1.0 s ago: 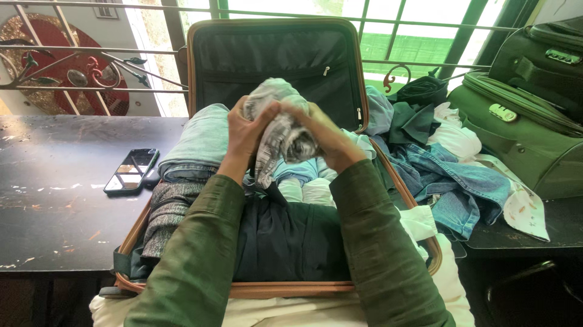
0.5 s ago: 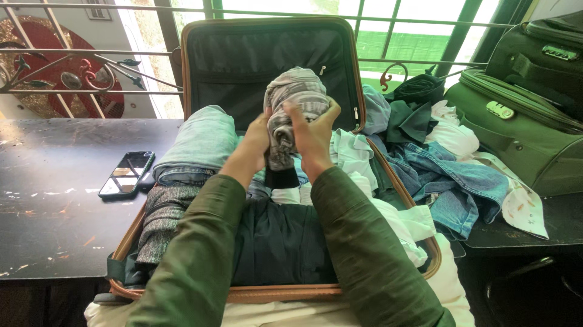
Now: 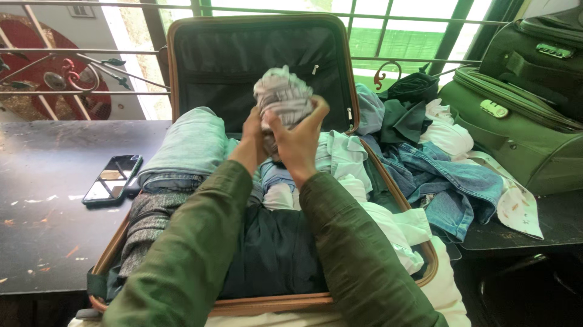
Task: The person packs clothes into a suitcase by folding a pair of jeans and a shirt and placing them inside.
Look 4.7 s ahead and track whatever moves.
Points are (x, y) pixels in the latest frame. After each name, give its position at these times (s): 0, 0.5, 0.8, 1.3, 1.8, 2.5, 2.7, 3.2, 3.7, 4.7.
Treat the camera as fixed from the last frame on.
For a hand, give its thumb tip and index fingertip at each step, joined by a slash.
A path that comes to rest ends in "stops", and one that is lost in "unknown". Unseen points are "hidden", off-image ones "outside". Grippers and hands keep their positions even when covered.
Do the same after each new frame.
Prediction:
rolled grey patterned garment: (282, 107) (257, 141) (254, 147) (246, 149) (253, 143) (243, 155) (246, 156) (240, 156) (237, 153) (243, 160)
left hand: (258, 106)/(277, 110) (241, 107)/(234, 104) (243, 120)/(234, 130) (231, 128)/(224, 130) (241, 128)/(244, 135) (228, 139)/(231, 132) (227, 147)/(225, 138) (228, 144)/(222, 129) (227, 140)/(195, 119) (242, 182)/(230, 135)
right hand: (268, 112)/(311, 91) (264, 130)/(285, 144) (270, 130)/(286, 145) (241, 145)/(259, 113) (246, 138)/(249, 101) (238, 140)/(248, 116) (242, 143)/(244, 119) (237, 148)/(247, 124) (230, 152)/(240, 125) (258, 178)/(262, 135)

